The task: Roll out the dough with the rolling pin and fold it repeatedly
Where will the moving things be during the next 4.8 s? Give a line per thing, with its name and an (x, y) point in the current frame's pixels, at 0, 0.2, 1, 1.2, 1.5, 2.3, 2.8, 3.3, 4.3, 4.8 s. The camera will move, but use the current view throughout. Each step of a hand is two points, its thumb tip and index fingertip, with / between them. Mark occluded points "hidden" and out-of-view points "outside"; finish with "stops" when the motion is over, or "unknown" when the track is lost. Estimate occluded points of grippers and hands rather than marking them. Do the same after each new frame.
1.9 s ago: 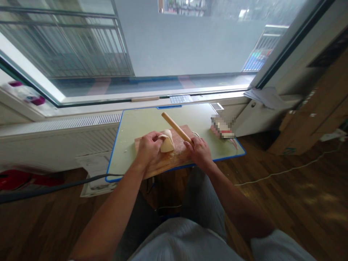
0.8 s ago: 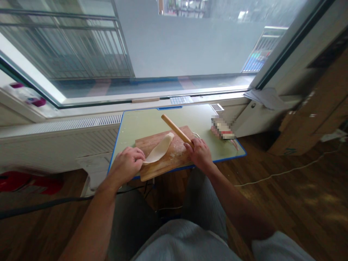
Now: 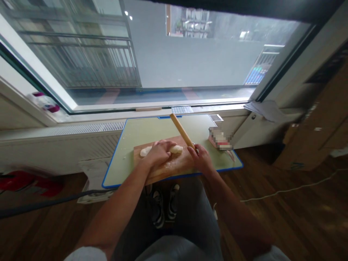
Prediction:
pale dough: (167, 150) (167, 149) (167, 147) (163, 150) (168, 153) (169, 159) (166, 156) stops
wooden rolling pin: (184, 135) (183, 130) (189, 129) (189, 134) (186, 129) (184, 140) (182, 140) (179, 141) (167, 149) (166, 156)
left hand: (169, 154)/(176, 145) (164, 156)/(170, 147) (172, 150)/(168, 145) (161, 151)/(160, 145) (166, 151)/(170, 146) (171, 164)/(174, 158) (173, 157)/(172, 148) (172, 160)/(166, 145) (151, 143)/(153, 147) (151, 156)/(153, 151)
right hand: (188, 147)/(190, 151) (189, 141)/(190, 145) (194, 142)/(194, 147) (193, 147)/(194, 151) (188, 143)/(190, 149) (189, 158)/(191, 164) (188, 156)/(190, 161) (185, 157)/(189, 160) (176, 143)/(177, 145) (181, 150)/(181, 146)

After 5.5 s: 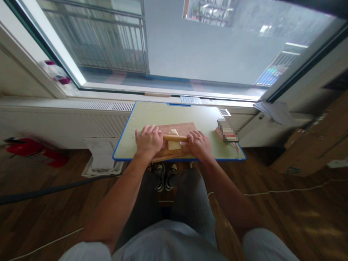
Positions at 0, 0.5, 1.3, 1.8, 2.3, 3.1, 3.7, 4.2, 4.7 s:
wooden rolling pin: (174, 138) (174, 132) (174, 135) (173, 130) (176, 134) (175, 133) (175, 135) (175, 132) (175, 131)
left hand: (159, 131)/(161, 129) (160, 124)/(162, 120) (160, 127)/(161, 126) (162, 122)/(161, 121) (164, 124)/(164, 126) (164, 123)/(165, 122) (164, 128)/(164, 129) (163, 123)/(164, 122) (164, 122)/(165, 121)
right hand: (190, 135)/(187, 134) (188, 127)/(186, 124) (188, 128)/(188, 123) unknown

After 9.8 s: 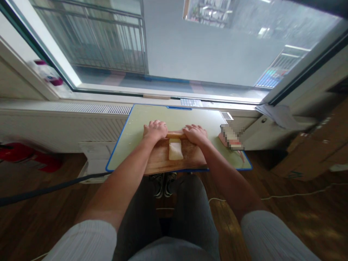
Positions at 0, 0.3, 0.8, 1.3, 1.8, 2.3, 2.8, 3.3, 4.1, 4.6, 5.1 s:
wooden rolling pin: (176, 136) (175, 135) (176, 140) (176, 140) (175, 136) (176, 140) (176, 140) (177, 141) (177, 148) (175, 144) (177, 148)
left hand: (165, 126)/(165, 126) (165, 124)/(165, 124) (165, 131)/(166, 130) (164, 132)/(165, 132) (164, 126)/(166, 126) (168, 131)/(167, 131) (169, 140)/(168, 138) (168, 142)/(167, 139) (164, 142)/(162, 145) (163, 136)/(164, 138) (164, 142)/(165, 136)
right hand: (185, 128)/(185, 127) (183, 127)/(185, 124) (188, 134)/(188, 134) (187, 135)/(188, 135) (185, 128)/(186, 126) (187, 134)/(187, 134) (183, 142)/(185, 138) (188, 142)/(189, 139) (190, 143)/(189, 148) (189, 136)/(188, 137) (190, 144)/(191, 139)

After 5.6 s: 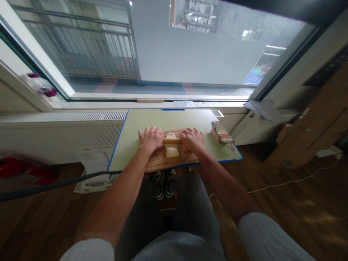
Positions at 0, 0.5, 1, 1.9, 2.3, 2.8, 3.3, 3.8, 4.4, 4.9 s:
right hand: (184, 133)/(182, 133) (184, 139)/(183, 139) (183, 134)/(183, 133) (184, 139)/(184, 137) (183, 133)/(183, 132) (183, 132)/(183, 131) (184, 139)/(184, 135) (182, 130)/(183, 126) (182, 132)/(183, 130) (182, 135)/(185, 131)

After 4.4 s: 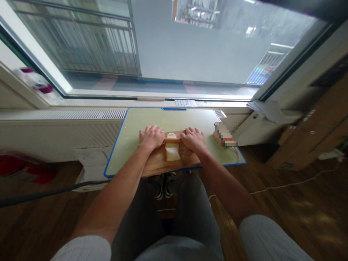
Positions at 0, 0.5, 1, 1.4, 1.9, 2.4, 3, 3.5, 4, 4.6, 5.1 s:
wooden rolling pin: (172, 141) (172, 144) (170, 137) (171, 137) (172, 143) (172, 140) (170, 134) (171, 136) (172, 141) (172, 141) (170, 136)
left hand: (162, 132)/(163, 130) (162, 137)/(161, 134) (160, 126)/(160, 124) (160, 126)/(160, 125) (162, 136)/(161, 134) (161, 131)/(162, 131) (159, 120)/(159, 122) (161, 125)/(161, 124) (162, 134)/(162, 134) (162, 135)/(162, 134) (161, 126)/(161, 127)
right hand: (183, 133)/(184, 131) (183, 137)/(186, 132) (178, 128)/(182, 127) (180, 128)/(182, 128) (182, 137)/(184, 135) (181, 132)/(183, 133) (178, 121)/(182, 121) (180, 126)/(182, 124) (182, 134)/(183, 134) (181, 133)/(183, 133) (178, 126)/(180, 127)

